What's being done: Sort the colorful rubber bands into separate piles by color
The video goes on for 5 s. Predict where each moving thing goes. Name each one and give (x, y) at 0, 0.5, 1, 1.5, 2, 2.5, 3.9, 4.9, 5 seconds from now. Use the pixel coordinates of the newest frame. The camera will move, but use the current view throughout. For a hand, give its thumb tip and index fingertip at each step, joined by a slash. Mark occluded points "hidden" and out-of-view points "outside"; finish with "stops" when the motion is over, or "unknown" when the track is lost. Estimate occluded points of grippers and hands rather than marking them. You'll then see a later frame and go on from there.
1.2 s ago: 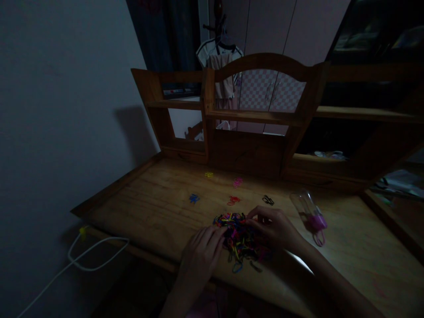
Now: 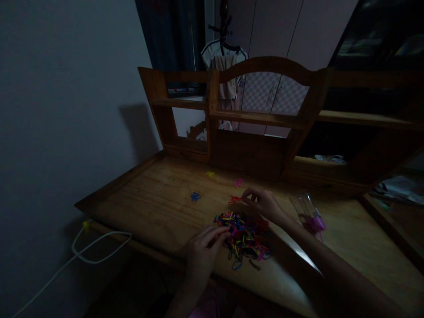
red rubber band: (229, 229) (229, 231) (236, 201) hidden hidden hidden hidden hidden hidden
left hand: (228, 234)/(230, 231) (228, 233)/(229, 232) (235, 199)/(237, 201) (226, 227)/(229, 221) (231, 241)/(233, 226) (227, 235)/(231, 227) stops
right hand: (245, 200)/(244, 201) (252, 200)/(248, 197) (269, 208)/(264, 206) (270, 211)/(265, 209) (254, 225)/(248, 221) (254, 224)/(252, 223) (254, 224)/(248, 221) (259, 215)/(258, 215) (260, 215)/(258, 215)

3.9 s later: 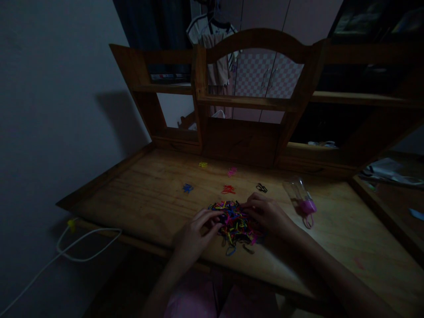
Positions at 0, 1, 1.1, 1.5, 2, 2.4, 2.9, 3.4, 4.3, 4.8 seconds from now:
right hand: (246, 211)/(241, 209) (252, 202)/(251, 202) stops

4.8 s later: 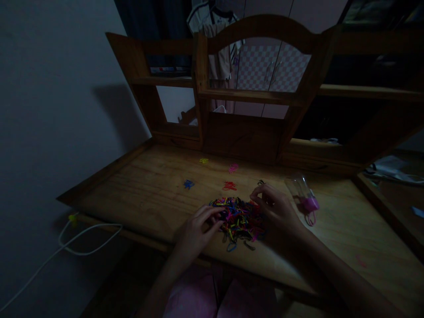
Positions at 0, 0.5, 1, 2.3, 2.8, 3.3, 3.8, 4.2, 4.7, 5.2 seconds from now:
pink rubber band: hidden hidden hidden hidden (260, 192) (261, 190) (254, 177) (234, 164) (235, 166) hidden
right hand: (256, 198)/(254, 199) (256, 197)/(255, 198) (257, 197)/(254, 198) (257, 197)/(254, 199) (259, 192)/(258, 194) (262, 189)/(258, 185) (255, 174)/(256, 174) (239, 161)/(237, 161) (240, 163)/(239, 162) (263, 164)/(259, 162)

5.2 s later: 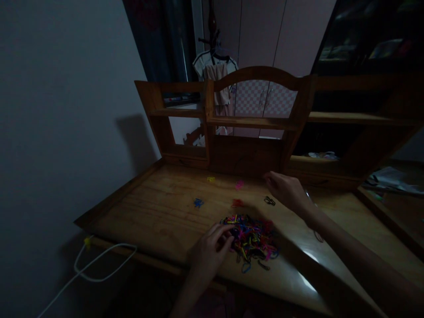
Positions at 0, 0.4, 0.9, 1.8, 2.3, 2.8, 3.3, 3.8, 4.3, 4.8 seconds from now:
left hand: (231, 237)/(236, 229) (235, 240)/(238, 230) (237, 250)/(242, 238) (231, 239)/(237, 234) (229, 238)/(232, 231) (226, 236)/(234, 234) (230, 240)/(235, 234) (229, 239)/(233, 232) (226, 235)/(231, 228) (228, 236)/(231, 230)
right hand: (268, 182)/(264, 179) (283, 204)/(276, 203) (280, 206)/(274, 205) (278, 207)/(272, 206) (277, 207)/(272, 206) (277, 207)/(272, 206) (268, 218)/(265, 220) (275, 241)/(269, 233) (273, 239)/(271, 235) (273, 239)/(272, 238)

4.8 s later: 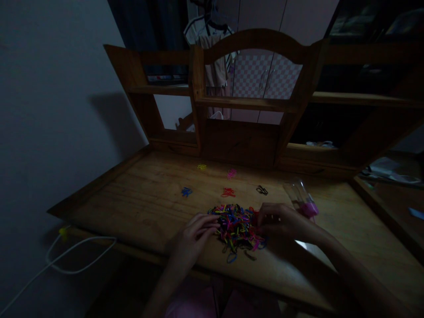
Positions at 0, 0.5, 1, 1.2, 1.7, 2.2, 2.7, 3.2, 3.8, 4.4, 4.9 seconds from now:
pink rubber band: hidden (261, 222) (259, 216) (258, 215) (255, 209) (232, 174) hidden hidden hidden hidden hidden
left hand: (214, 227)/(218, 220) (214, 228)/(218, 220) (216, 229)/(219, 220) (217, 228)/(219, 219) (214, 223)/(219, 219) (214, 223)/(220, 219) (214, 222)/(220, 218) (215, 226)/(220, 222) (237, 242)/(240, 233) (260, 238)/(261, 240) (248, 228)/(253, 228)
right hand: (261, 230)/(261, 229) (263, 222)/(263, 222) (263, 218)/(263, 217) (262, 218)/(264, 216) (261, 209)/(265, 208) (235, 176)/(235, 174) (236, 161)/(236, 158) (259, 196)/(258, 199) (260, 199)/(258, 204) stops

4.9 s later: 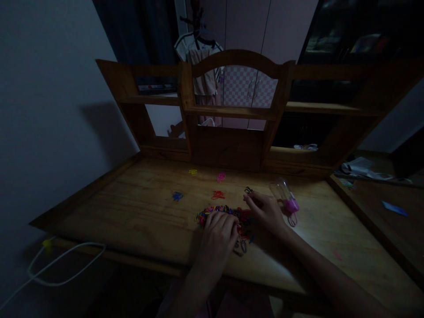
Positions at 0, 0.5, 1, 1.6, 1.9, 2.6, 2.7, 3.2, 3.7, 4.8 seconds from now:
pink rubber band: (238, 227) (233, 220) (232, 218) (226, 215) (221, 215) (222, 214) (224, 215) (231, 214) stops
left hand: (234, 226)/(239, 226) (230, 222)/(235, 221) (229, 222)/(235, 217) (222, 216)/(227, 213) (218, 215)/(221, 211) (218, 215)/(220, 210) (219, 215)/(221, 211) (228, 217)/(230, 210) (230, 218)/(230, 211) (230, 218)/(231, 218)
right hand: (247, 198)/(246, 204) (235, 221)/(233, 218) (236, 218)/(234, 219) (238, 211)/(238, 214) (240, 207)/(240, 212) (238, 213)/(237, 214) (237, 215)/(236, 216) (237, 215)/(237, 213) stops

